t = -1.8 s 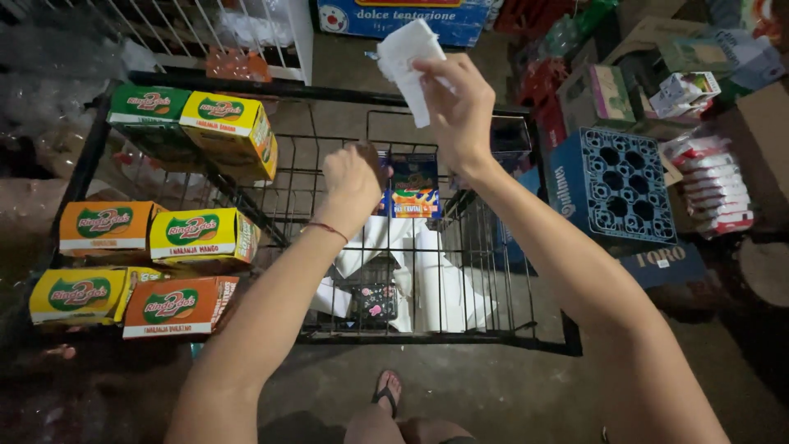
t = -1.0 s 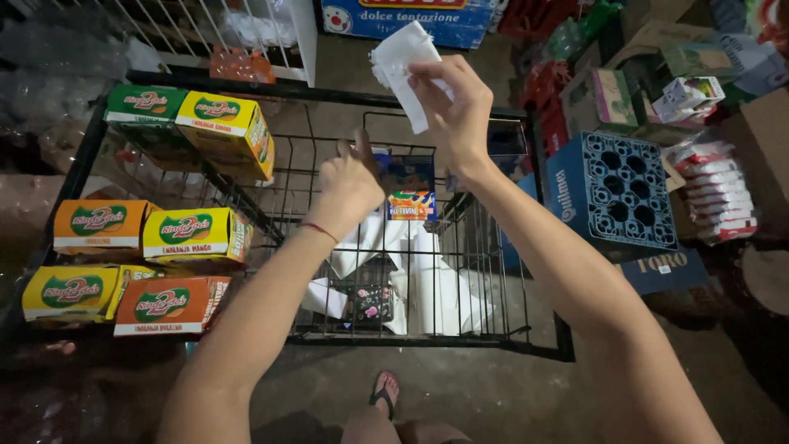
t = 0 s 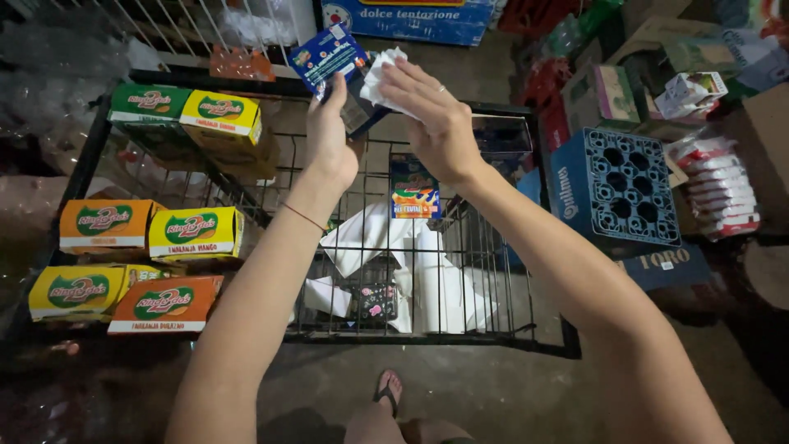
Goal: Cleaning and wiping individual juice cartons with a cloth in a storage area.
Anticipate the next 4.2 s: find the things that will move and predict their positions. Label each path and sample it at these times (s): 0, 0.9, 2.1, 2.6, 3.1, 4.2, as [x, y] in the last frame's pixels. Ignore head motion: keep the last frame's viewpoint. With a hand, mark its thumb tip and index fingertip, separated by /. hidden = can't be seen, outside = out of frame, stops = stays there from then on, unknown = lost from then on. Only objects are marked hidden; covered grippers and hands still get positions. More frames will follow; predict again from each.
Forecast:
white paper wipe: [383, 76] [376, 83] [384, 76] [381, 73] [368, 86] [397, 70]
blue juice packet: [339, 76] [318, 73] [332, 79] [347, 79] [382, 78] [368, 94]
left hand: [339, 74]/[340, 72] [304, 76]/[321, 65] [308, 79]/[350, 60] [315, 79]/[361, 62] [320, 88]/[386, 85] [318, 87]/[374, 65]
right hand: [397, 102]/[380, 86] [387, 118]/[361, 97] [388, 119]/[364, 90] [389, 123]/[360, 88] [366, 141]/[344, 106] [395, 122]/[381, 72]

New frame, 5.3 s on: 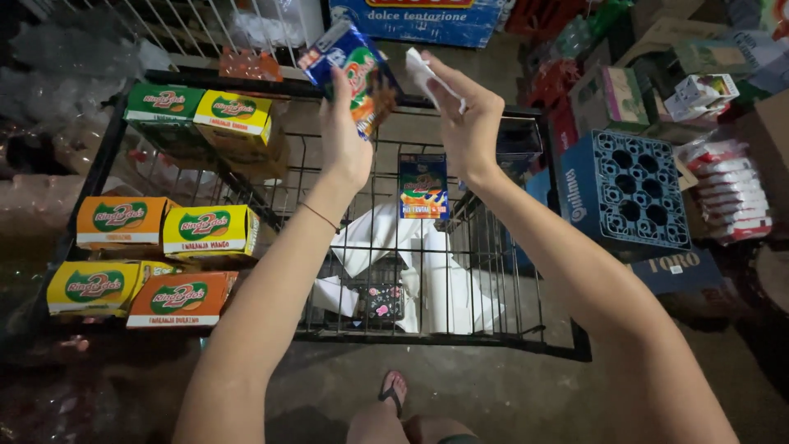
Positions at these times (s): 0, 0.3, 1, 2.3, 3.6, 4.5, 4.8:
white paper wipe: [427, 78] [370, 97] [399, 71] [416, 52] [412, 75] [411, 85] [412, 87]
blue juice packet: [353, 76] [339, 67] [358, 64] [396, 103] [489, 75] [526, 93] [504, 127]
left hand: [338, 75]/[356, 73] [310, 76]/[351, 70] [337, 78]/[380, 59] [404, 100]/[417, 103] [414, 105]/[427, 103] [401, 92]/[422, 93] [404, 94]/[424, 95]
right hand: [430, 90]/[425, 59] [380, 140]/[358, 115] [421, 121]/[380, 86] [429, 95]/[404, 55] [479, 105]/[480, 66] [541, 101]/[535, 77] [507, 126]/[504, 125]

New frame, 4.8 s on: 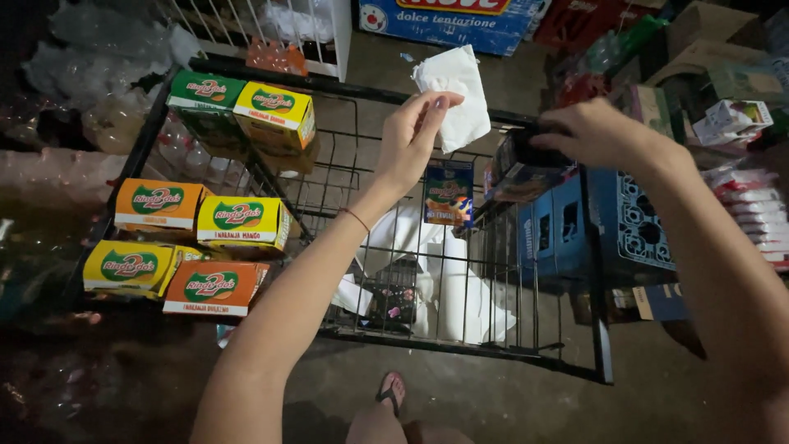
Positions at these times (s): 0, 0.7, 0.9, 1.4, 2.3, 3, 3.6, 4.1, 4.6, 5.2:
white paper wipe: [454, 96] [452, 93] [458, 94] [440, 53] [475, 51] [465, 49] [396, 100] [422, 74] [426, 69] [432, 62]
blue juice packet: [448, 192] [448, 192] [448, 192] [461, 202] [432, 79] [442, 112] [374, 64] [379, 68] [393, 67] [413, 89]
left hand: [446, 103]/[463, 105] [445, 115]/[450, 106] [452, 122]/[445, 117] [472, 228]/[465, 165] [405, 66]/[408, 56] [454, 106]/[452, 106] [353, 61]/[377, 54] [358, 63]/[378, 53] [377, 65]/[417, 59] [386, 70]/[435, 58]
right hand: [541, 141]/[537, 140] [497, 123]/[510, 105] [463, 120]/[496, 113] [445, 72]/[446, 45] [519, 61]/[470, 55] [461, 80]/[462, 70] [422, 124]/[393, 112] [440, 113]/[424, 82] [440, 105]/[425, 73] [439, 108]/[433, 63]

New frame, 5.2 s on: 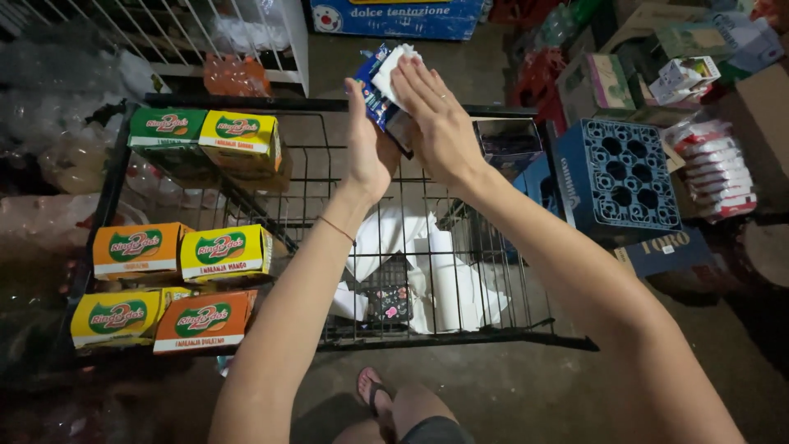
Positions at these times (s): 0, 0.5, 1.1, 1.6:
white paper wipe: [393, 69] [386, 82] [387, 80] [434, 92]
blue juice packet: [378, 99] [399, 125] [368, 83] [388, 99]
left hand: [350, 85]/[396, 64] [353, 97]/[384, 68] [320, 97]/[400, 75] [381, 90]/[377, 76]
right hand: [407, 112]/[394, 70] [403, 125]/[377, 85] [379, 132]/[390, 76] [411, 96]/[407, 93]

